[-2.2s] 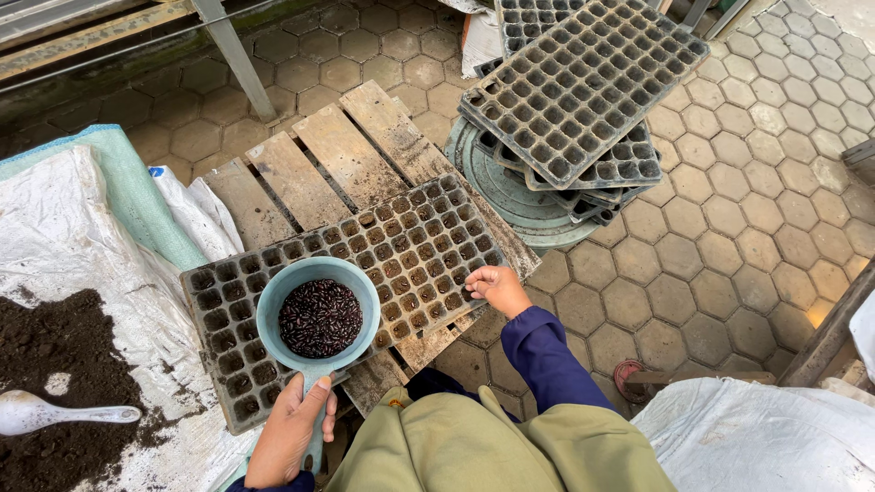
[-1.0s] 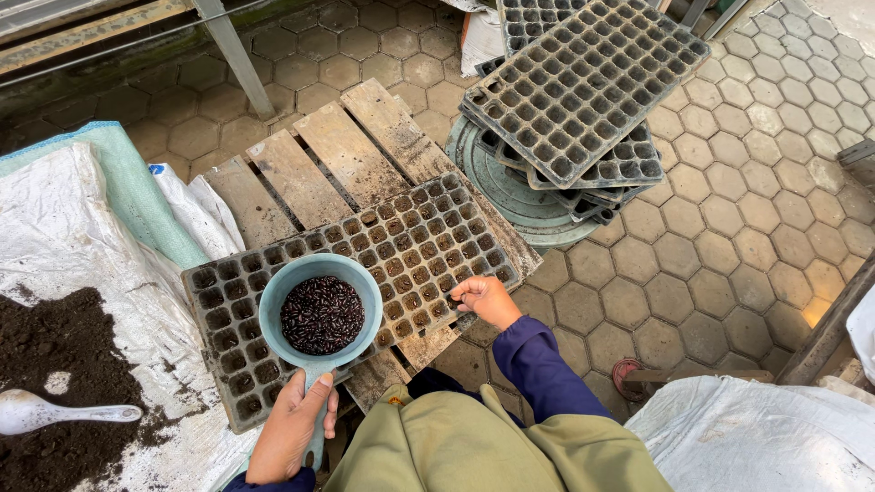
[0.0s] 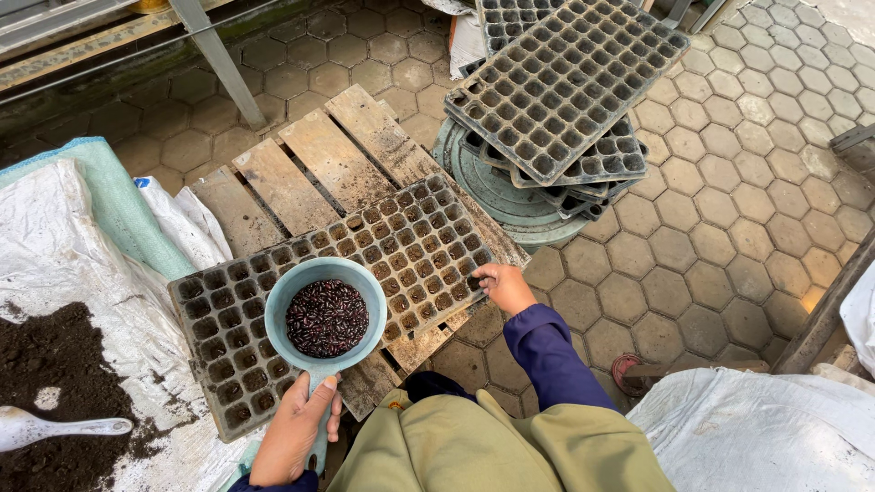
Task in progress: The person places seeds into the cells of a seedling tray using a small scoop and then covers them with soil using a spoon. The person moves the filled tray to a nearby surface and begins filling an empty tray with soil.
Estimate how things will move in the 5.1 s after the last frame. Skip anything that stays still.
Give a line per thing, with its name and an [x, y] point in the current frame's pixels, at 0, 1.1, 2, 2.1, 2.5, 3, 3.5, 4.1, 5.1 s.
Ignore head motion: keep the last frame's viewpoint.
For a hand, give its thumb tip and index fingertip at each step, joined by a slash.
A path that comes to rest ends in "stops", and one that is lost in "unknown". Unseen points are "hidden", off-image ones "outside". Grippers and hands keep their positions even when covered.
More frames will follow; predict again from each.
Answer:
light blue plastic scoop of seeds: [325, 321] [369, 315] [394, 303] [390, 290] [360, 247] [363, 247] [352, 257] [368, 322] [344, 312]
left hand: [332, 379]/[341, 384] [370, 376]/[369, 387] [387, 366]/[387, 363] [384, 355]/[386, 364] [360, 314]/[367, 316] [362, 313]/[370, 317] [354, 324]/[362, 329] [375, 385]/[378, 390] [350, 375]/[353, 373]
right hand: [492, 282]/[476, 275] [476, 254]/[467, 248] [390, 299]/[380, 296] [418, 279]/[410, 276] [481, 254]/[481, 250] [470, 260]/[472, 255] [466, 227]/[459, 225] [377, 339]/[364, 341] [458, 232]/[457, 233]

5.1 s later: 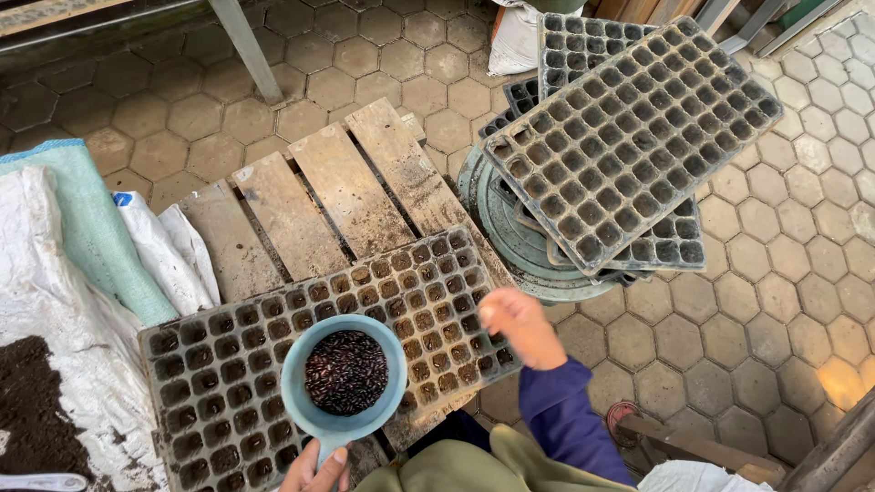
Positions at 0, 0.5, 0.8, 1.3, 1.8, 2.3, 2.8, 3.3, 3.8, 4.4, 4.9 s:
light blue plastic scoop of seeds: [343, 381] [319, 359] [321, 357] [349, 343] [294, 309] [305, 204] [304, 208] [316, 198] stops
seedling tray with soil and seeds: [335, 362] [335, 362] [335, 362] [335, 362] [335, 362] [335, 362] [351, 344] [358, 343] [357, 340] [356, 332] [356, 322]
left hand: [342, 448]/[345, 439] [320, 435]/[328, 427] [322, 432]/[331, 426] [370, 389]/[379, 395] [336, 339]/[353, 340] [148, 463]/[120, 449] [189, 452]/[170, 443] [194, 448]/[179, 434] [254, 398]/[231, 371] [284, 369]/[258, 340] [241, 450]/[242, 451]
right hand: [485, 312]/[483, 312] [492, 274]/[492, 271] [481, 275]/[482, 271] [397, 326]/[396, 318] [355, 291]/[355, 269] [337, 221]/[354, 195] [326, 227]/[355, 202] [324, 218]/[338, 201] [392, 281]/[375, 272] [508, 300]/[515, 278] [512, 294]/[510, 288]

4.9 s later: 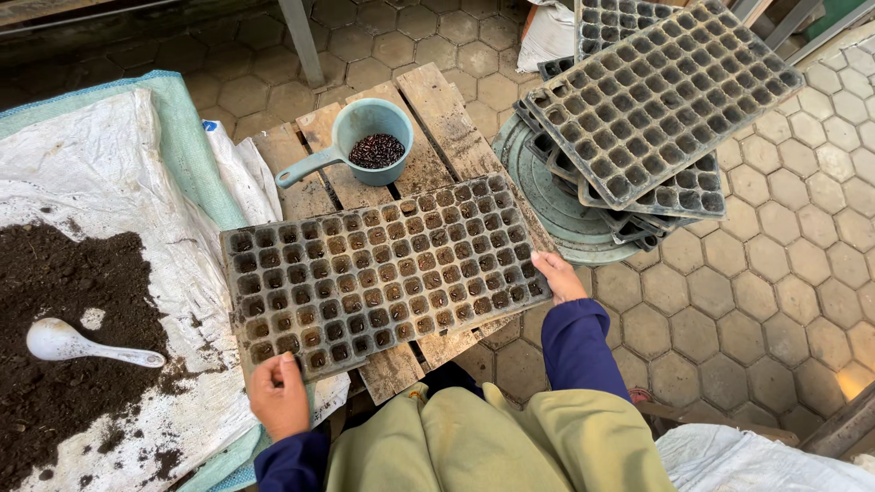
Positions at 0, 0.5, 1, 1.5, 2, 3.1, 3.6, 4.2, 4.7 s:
seedling tray with soil and seeds: [387, 275] [383, 273] [381, 276] [381, 281] [386, 286] [387, 285] [385, 299] [413, 313] [494, 322]
left hand: [285, 358]/[284, 362] [290, 341]/[284, 340] [256, 300]/[226, 304] [254, 291]/[246, 289] [241, 282]/[234, 286] [262, 287]/[220, 265] [254, 303]/[249, 292] [278, 296]/[277, 280] [376, 272]/[378, 255]
right hand: [534, 256]/[532, 254] [538, 288]/[527, 289] [534, 282]/[530, 278] [541, 284]/[523, 273] [545, 294]/[529, 280] [523, 248]/[540, 241] [529, 266]/[526, 269] [576, 314]/[573, 305] [676, 366]/[668, 358]

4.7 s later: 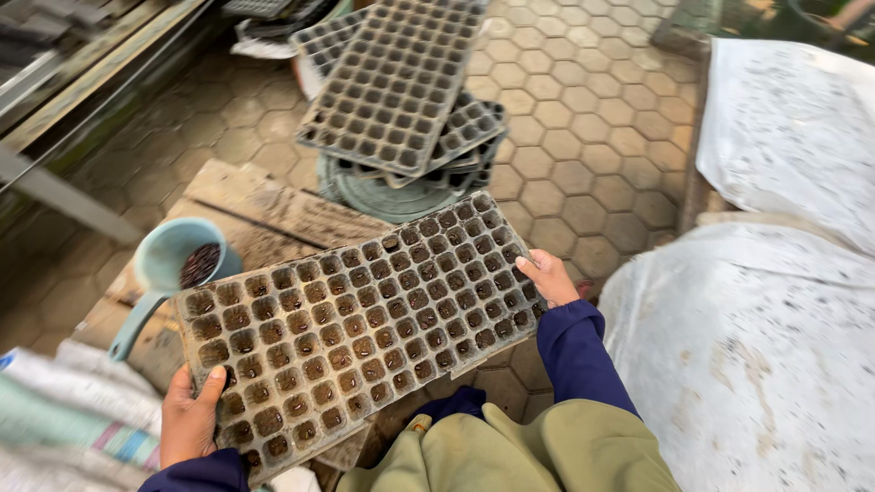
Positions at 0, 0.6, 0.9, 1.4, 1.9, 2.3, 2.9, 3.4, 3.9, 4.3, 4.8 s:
seedling tray with soil and seeds: [364, 331] [573, 230] [635, 208] [702, 151] [755, 96] [789, 62] outside outside outside outside outside
left hand: [220, 370]/[215, 354] [410, 223]/[405, 212] [476, 181]/[473, 173] [554, 114]/[553, 108] [607, 69]/[606, 65] [652, 36]/[649, 35] outside outside outside [766, 6]/[760, 7] [751, 25]/[743, 27]
right hand: [518, 260]/[514, 257] [706, 236]/[698, 237] [768, 250]/[759, 253] [834, 244]/[820, 250] outside/[869, 218] outside outside outside outside outside outside

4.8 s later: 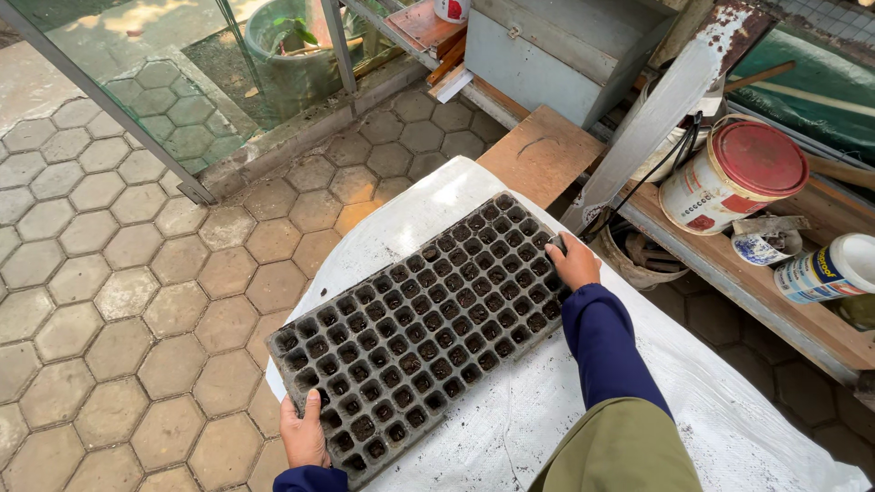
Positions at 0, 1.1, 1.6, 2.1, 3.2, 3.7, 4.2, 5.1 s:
seedling tray with soil and seeds: [427, 332] [417, 322] [410, 385] [410, 385] [410, 385] hidden hidden hidden
left hand: [313, 391]/[304, 380] [309, 386]/[276, 388] [392, 405]/[371, 374] [437, 442]/[424, 405] outside outside outside unknown
right hand: [548, 246]/[561, 234] [542, 274]/[568, 262] [443, 380]/[453, 347] [451, 436]/[465, 401] outside outside unknown

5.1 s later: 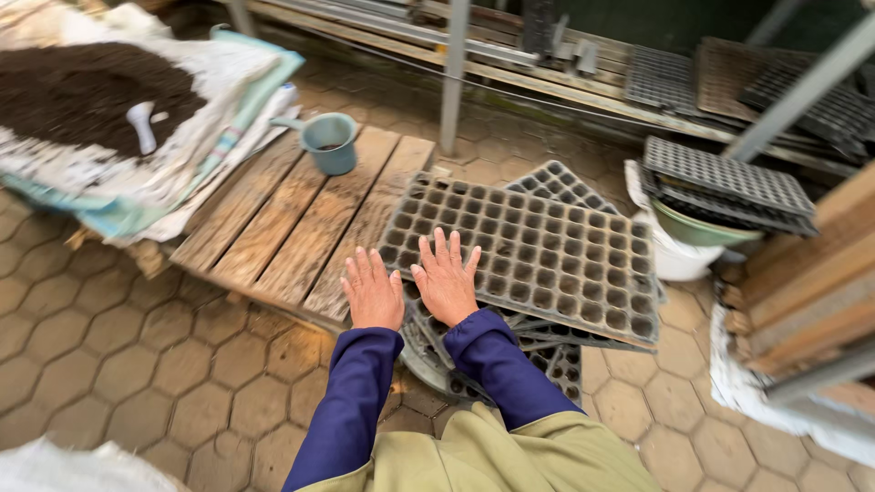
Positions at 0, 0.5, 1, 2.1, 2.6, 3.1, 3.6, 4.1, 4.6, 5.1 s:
empty dusty seedling tray: [520, 254] [520, 254] [532, 257] [464, 230] [322, 221] [189, 226] [150, 203] [106, 176] [56, 159] [48, 149]
left hand: [397, 273]/[372, 251] [456, 258]/[440, 234] [437, 245]/[420, 227] [338, 231]/[322, 216] [186, 254]/[170, 245] [38, 280]/[20, 270] [10, 261]/outside outside outside outside
right hand: [416, 268]/[424, 239] [553, 264]/[573, 246] [660, 306]/[684, 299] [610, 268]/[620, 264] [478, 220]/[486, 214] [366, 202]/[375, 198] [319, 177]/[328, 174] [278, 160]/[285, 159] [231, 161]/[241, 160] [204, 163]/[218, 163]

